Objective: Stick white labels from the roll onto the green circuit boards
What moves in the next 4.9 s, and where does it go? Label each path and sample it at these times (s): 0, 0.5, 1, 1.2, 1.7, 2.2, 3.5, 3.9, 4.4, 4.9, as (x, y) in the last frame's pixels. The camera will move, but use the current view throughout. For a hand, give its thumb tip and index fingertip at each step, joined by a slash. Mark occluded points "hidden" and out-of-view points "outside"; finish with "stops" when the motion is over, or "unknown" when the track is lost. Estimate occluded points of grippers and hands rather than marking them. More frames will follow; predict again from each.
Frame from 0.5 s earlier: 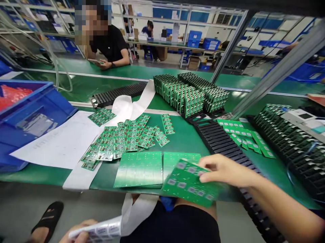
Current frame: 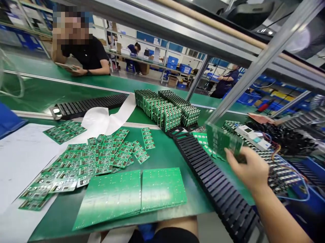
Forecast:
white label strip: hidden hidden (100, 228) outside (107, 225) (126, 239) outside outside outside outside
green circuit board panel: (223, 143) (189, 137) (186, 134) (186, 133) (189, 133) stops
right hand: (226, 153)/(226, 151) (196, 133)/(197, 133) (189, 124)/(191, 130) (188, 118)/(191, 125) (182, 182)/(187, 165) (148, 231)/(141, 209) (133, 226)/(123, 229) (117, 185)/(123, 187) (106, 183)/(113, 185) (117, 179)/(117, 169)

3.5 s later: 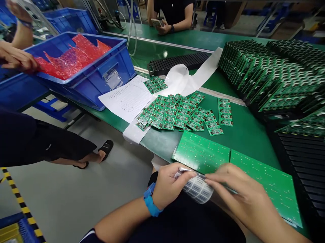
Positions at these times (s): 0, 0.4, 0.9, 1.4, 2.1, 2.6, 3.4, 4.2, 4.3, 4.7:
white label strip: (196, 188) (188, 185) (184, 184) (184, 178) (191, 190) (196, 190) (195, 188) (204, 188) (204, 186) (207, 187)
left hand: (192, 172)/(192, 178) (185, 173)/(185, 176) (186, 176)/(187, 176) (177, 166)/(186, 164) (181, 171)/(184, 183) (185, 172)/(188, 181) (186, 169)/(190, 174) (196, 176)/(200, 175) (195, 173)/(199, 173) (199, 171)/(204, 172)
right hand: (213, 184)/(205, 180) (200, 141)/(202, 145) (185, 134)/(187, 138) (195, 135)/(195, 127) (184, 175)/(183, 177) (210, 140)/(212, 145) (215, 144)/(210, 137) (210, 184)/(205, 184) (211, 189)/(206, 175) (222, 182)/(215, 179)

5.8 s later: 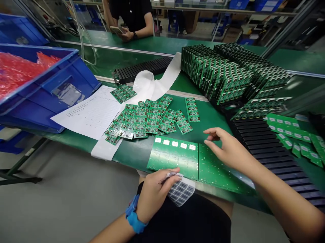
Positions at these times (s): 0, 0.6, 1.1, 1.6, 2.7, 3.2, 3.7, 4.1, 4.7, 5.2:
white label strip: (180, 190) (179, 190) (185, 195) (190, 191) (211, 211) (211, 195) (214, 205) (220, 205) (222, 199) (216, 203)
left hand: (177, 176)/(181, 176) (173, 174)/(179, 172) (178, 180)/(179, 191) (185, 185)/(179, 195) (206, 196)/(211, 184) (200, 181)/(201, 182) (204, 183)/(203, 191) (207, 184)/(209, 185) (208, 180)/(207, 184) (212, 186)/(213, 188)
right hand: (205, 143)/(203, 135) (205, 150)/(198, 148) (186, 184)/(183, 188) (214, 166)/(213, 171) (227, 150)/(222, 146) (235, 170)/(230, 165) (223, 194)/(216, 194) (234, 196)/(231, 196) (247, 195)/(239, 196) (235, 155)/(236, 159)

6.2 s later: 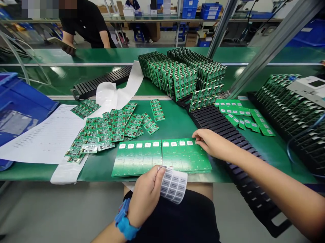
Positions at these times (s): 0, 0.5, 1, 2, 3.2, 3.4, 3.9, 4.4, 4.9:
white label strip: (173, 185) (180, 190) (178, 191) (179, 191) (175, 188) (173, 185) (175, 194) (170, 192) (166, 192)
left hand: (164, 169)/(168, 177) (165, 170)/(164, 186) (169, 173)/(174, 170) (170, 173)/(172, 177) (165, 173)/(167, 177) (163, 172)/(165, 178) (169, 180)/(173, 179) (160, 177)/(165, 178) (152, 176)/(161, 183)
right hand: (199, 141)/(194, 139) (175, 164)/(177, 167) (206, 156)/(208, 159) (198, 155)/(191, 153) (183, 180)/(182, 183) (190, 159)/(191, 164) (187, 156)/(189, 162) (183, 158)/(174, 152) (179, 160)/(173, 160)

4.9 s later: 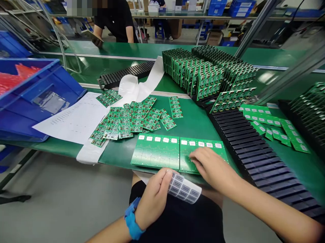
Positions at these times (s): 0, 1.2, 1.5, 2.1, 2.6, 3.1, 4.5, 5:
white label strip: (184, 189) (183, 198) (162, 194) (159, 188) (156, 189) (145, 188) (145, 189) (140, 188)
left hand: (171, 171)/(178, 179) (173, 182)/(180, 182) (149, 183)/(153, 176) (156, 178)/(156, 174) (152, 176)/(156, 176) (140, 172)/(145, 170) (132, 173)/(134, 189) (130, 175)/(137, 181)
right hand: (198, 160)/(190, 159) (187, 153)/(183, 145) (176, 154)/(169, 149) (164, 181)/(163, 179) (163, 176)/(164, 181) (163, 153)/(166, 158) (136, 160)/(140, 165) (145, 155)/(148, 159)

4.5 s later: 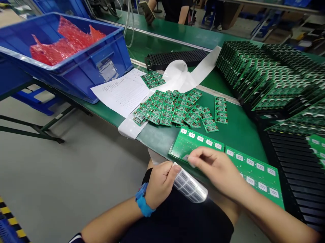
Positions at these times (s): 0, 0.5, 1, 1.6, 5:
white label strip: (190, 185) (184, 182) (183, 183) (177, 184) hidden
green circuit board panel: (197, 148) (197, 148) (197, 148) (197, 148) (293, 126)
green circuit board panel: (254, 176) (254, 176) (254, 176) (254, 176) (302, 124)
left hand: (178, 164)/(176, 180) (174, 164)/(179, 173) (174, 165)/(180, 170) (165, 168)/(173, 165) unknown
right hand: (191, 154)/(191, 160) (188, 149)/(189, 155) (181, 141)/(177, 134) (201, 173)/(207, 153) outside

